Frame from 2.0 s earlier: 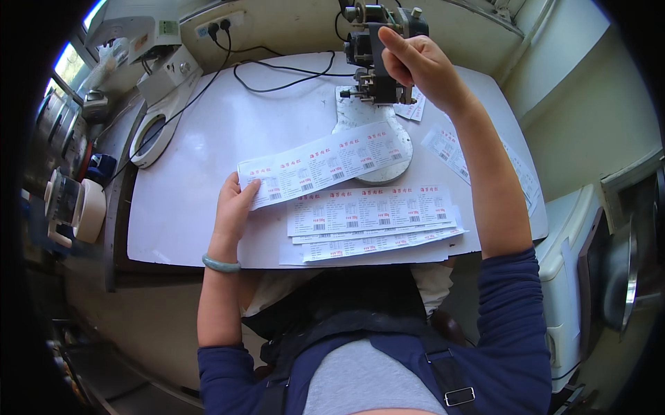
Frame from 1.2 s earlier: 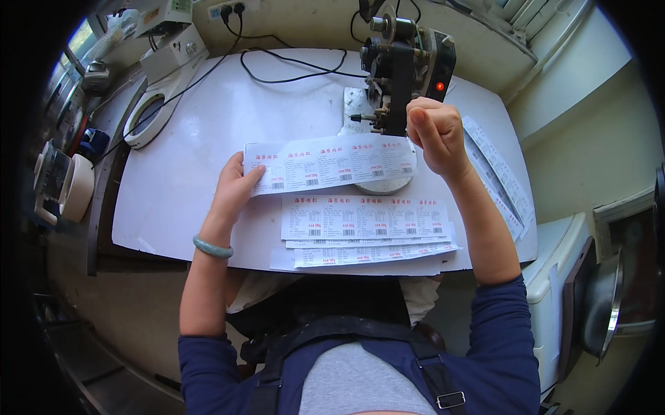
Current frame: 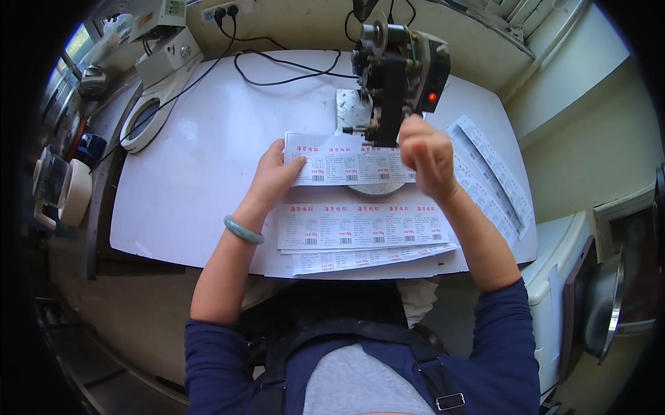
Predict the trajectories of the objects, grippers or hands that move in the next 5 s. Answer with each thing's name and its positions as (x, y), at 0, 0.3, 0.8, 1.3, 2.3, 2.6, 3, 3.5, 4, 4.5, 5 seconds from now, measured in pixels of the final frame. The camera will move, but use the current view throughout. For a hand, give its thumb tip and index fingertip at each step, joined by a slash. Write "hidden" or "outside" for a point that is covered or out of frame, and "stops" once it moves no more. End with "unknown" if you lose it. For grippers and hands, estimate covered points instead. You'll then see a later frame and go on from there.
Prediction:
white label strip with red print: (366, 160) (384, 160) (391, 164) (418, 169) (435, 156) (470, 171) (468, 194) stops
white label strip with red print: (363, 225) (363, 225) (363, 225) (363, 225) (363, 225) (363, 225) (363, 225) (363, 235) (355, 241) (307, 170) (322, 169)
black stamping press head with lever: (395, 80) (396, 71) (394, 82) (394, 69) (396, 62) (396, 62) (396, 62) (396, 62) (396, 62) (388, 63) (395, 80)
left hand: (304, 157)/(298, 144) (325, 155)/(315, 140) (319, 177)/(311, 140) (392, 219)/(384, 178) (324, 277)/(327, 246) (300, 268)/(302, 237) (282, 260)/(281, 234) (272, 225)/(271, 212) (267, 251)/(283, 233) (235, 178)/(240, 179) (252, 171)/(256, 172)
right hand: (402, 147)/(414, 166) (410, 113)/(420, 144) (396, 156)/(411, 171) (401, 125)/(413, 148) (456, 163)/(444, 146) (486, 194)/(482, 170) (447, 200)/(456, 175) (405, 239)/(400, 233) (402, 250)/(392, 238) (391, 47)/(408, 94) (386, 139)/(410, 163)

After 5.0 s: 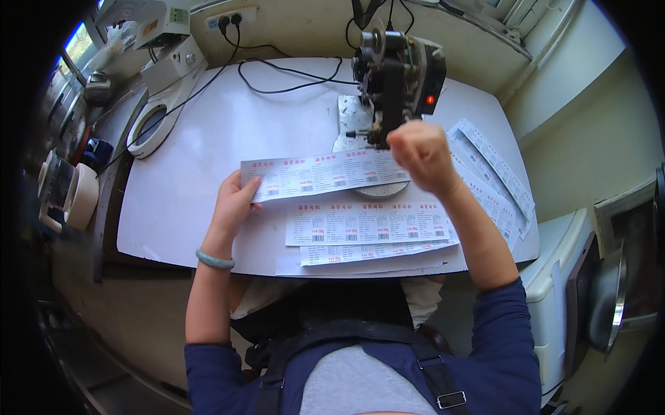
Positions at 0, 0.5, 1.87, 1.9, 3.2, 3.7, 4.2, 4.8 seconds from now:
white label strip with red print: (327, 173) (357, 168) (417, 163) (416, 164) (489, 152) (479, 191) stops
white label strip with red print: (367, 223) (367, 223) (367, 223) (367, 223) (367, 223) (391, 229) (360, 241) (318, 179)
black stamping press head with lever: (395, 85) (395, 86) (393, 74) (392, 74) (394, 66) (394, 66) (394, 66) (396, 81)
left hand: (259, 175)/(263, 176) (298, 168)/(301, 168) (379, 212)/(372, 174) (373, 213)/(364, 175) (298, 250)/(296, 219) (277, 243)/(276, 228) (290, 234)/(290, 211) (246, 189)/(248, 177)
right hand: (388, 142)/(411, 165) (391, 138)/(410, 164) (381, 118)/(405, 146) (381, 120)/(405, 146) (511, 178)/(513, 157) (403, 245)/(399, 224) (406, 243)/(396, 227) (415, 120)/(420, 148)

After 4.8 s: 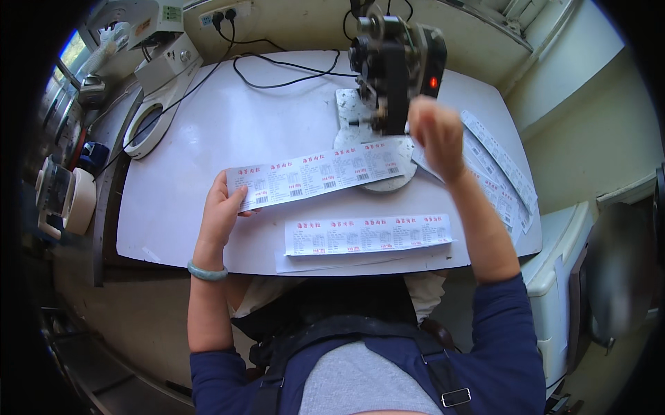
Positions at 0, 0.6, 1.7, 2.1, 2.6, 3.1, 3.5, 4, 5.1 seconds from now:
white label strip with red print: (317, 174) (337, 170) (400, 166) (428, 162) (431, 166) (437, 168) (593, 195) (503, 186) (503, 186)
white label strip with red print: (368, 234) (368, 234) (368, 234) (368, 234) (368, 234) (368, 234) (368, 234) (368, 239) (332, 182)
black stamping press head with lever: (396, 73) (400, 100) (402, 75) (402, 70) (401, 76) (401, 61) stops
left hand: (244, 186)/(246, 174) (274, 174)/(273, 161) (327, 169)/(316, 136) (387, 212)/(381, 173) (336, 259)/(328, 210) (316, 269)/(312, 228) (318, 268)/(318, 230) (284, 232)/(282, 217) (258, 202)/(263, 189)
right hand: (417, 112)/(422, 141) (386, 192)/(402, 197) (428, 122)/(432, 152) (430, 107)/(434, 138) (417, 148)/(426, 159) (435, 176)/(424, 155) (577, 209)/(593, 198) (415, 239)/(419, 219) (415, 168)/(420, 141)

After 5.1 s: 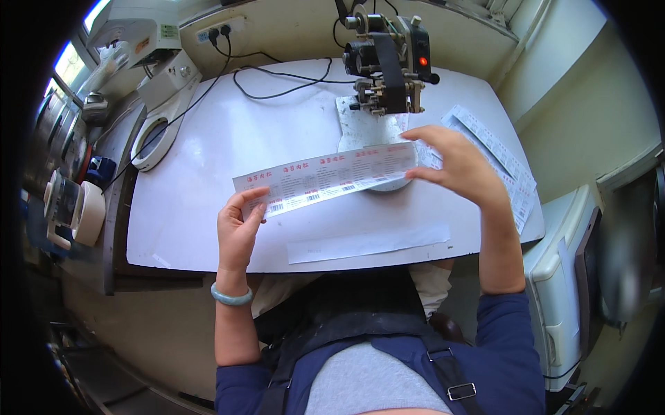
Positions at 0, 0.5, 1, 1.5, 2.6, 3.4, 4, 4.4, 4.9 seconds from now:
white label strip with red print: (330, 177) (327, 174) (327, 176) (342, 169) (388, 159) (401, 162) (425, 161) (426, 162) (431, 164)
black stamping press head with lever: (388, 62) (389, 71) (393, 85) (396, 100) (395, 79) (397, 80) (397, 81) (396, 82) (395, 72)
left hand: (264, 204)/(267, 192) (272, 202)/(266, 187) (271, 201)/(266, 185) (293, 190)/(288, 173) (341, 175)/(332, 155) (353, 180)/(333, 146) (372, 188)/(377, 180) (372, 187)/(377, 176) (371, 187)/(375, 181)
right hand: (409, 161)/(411, 135) (409, 84)/(426, 122) (398, 143)/(414, 158) (380, 178)/(401, 184) (413, 116)/(421, 146) (415, 119)/(423, 148) (412, 118)/(420, 147) (410, 122)/(418, 149) (435, 76)/(424, 106)

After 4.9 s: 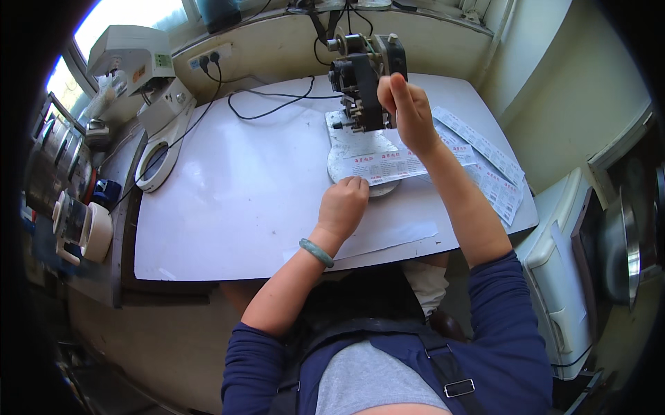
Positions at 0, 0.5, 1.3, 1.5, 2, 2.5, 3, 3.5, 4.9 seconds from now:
white label strip with red print: (407, 164) (462, 183) (465, 180) (471, 181) (471, 182) (475, 176) (473, 145) stops
white label strip with red print: hidden hidden (488, 143) (488, 143) (479, 145) (506, 121) (492, 165) (389, 218) (311, 188)
stack of white label strips: (482, 144) (482, 144) (482, 144) (482, 144) (476, 155) (504, 131) (490, 199) (410, 242) (376, 217)
black stamping press head with lever: (366, 83) (366, 75) (366, 75) (366, 75) (366, 75) (366, 75) (366, 75) (366, 75) (377, 111)
left hand: (358, 193)/(361, 187) (384, 198)/(395, 187) (446, 226)/(455, 201) (447, 224)/(455, 198) (446, 225)/(452, 198) (454, 219)/(456, 191) (459, 308)/(478, 279) (366, 289)/(375, 259) (261, 200)/(264, 205)
right hand: (397, 81)/(394, 111) (477, 186)/(469, 174) (452, 170)/(463, 156) (472, 155)/(485, 134) (467, 172)/(479, 152) (496, 135)/(504, 117) (504, 197)/(486, 167) (418, 215)/(413, 200) (358, 198)/(385, 200)

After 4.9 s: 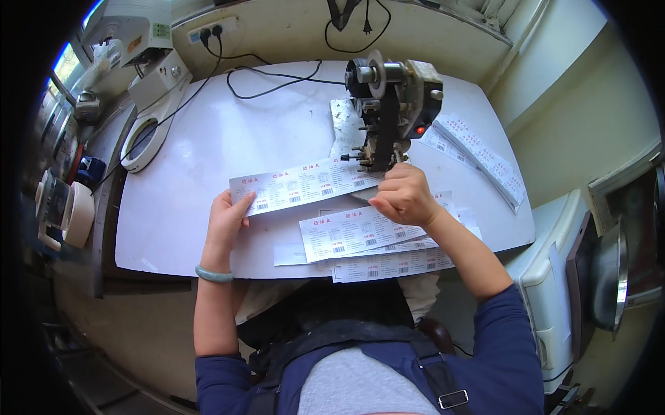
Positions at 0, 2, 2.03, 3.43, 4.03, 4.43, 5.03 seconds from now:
white label strip with red print: (310, 185) (377, 171) (379, 170) (407, 166) (417, 172) (422, 166) (479, 184)
black stamping press head with lever: (391, 107) (382, 80) (382, 80) (380, 79) (376, 70) (369, 65) (369, 65)
left hand: (253, 191)/(255, 196) (319, 167)/(315, 163) (321, 168)/(316, 161) (371, 212)/(354, 177) (346, 245)/(336, 213) (342, 253)/(339, 219) (321, 248)/(323, 222)
right hand: (361, 201)/(389, 205) (402, 104)/(397, 130) (401, 104)/(397, 130) (393, 116)/(398, 139) (411, 83)/(412, 78) (447, 174)/(435, 154) (472, 217)/(470, 191)

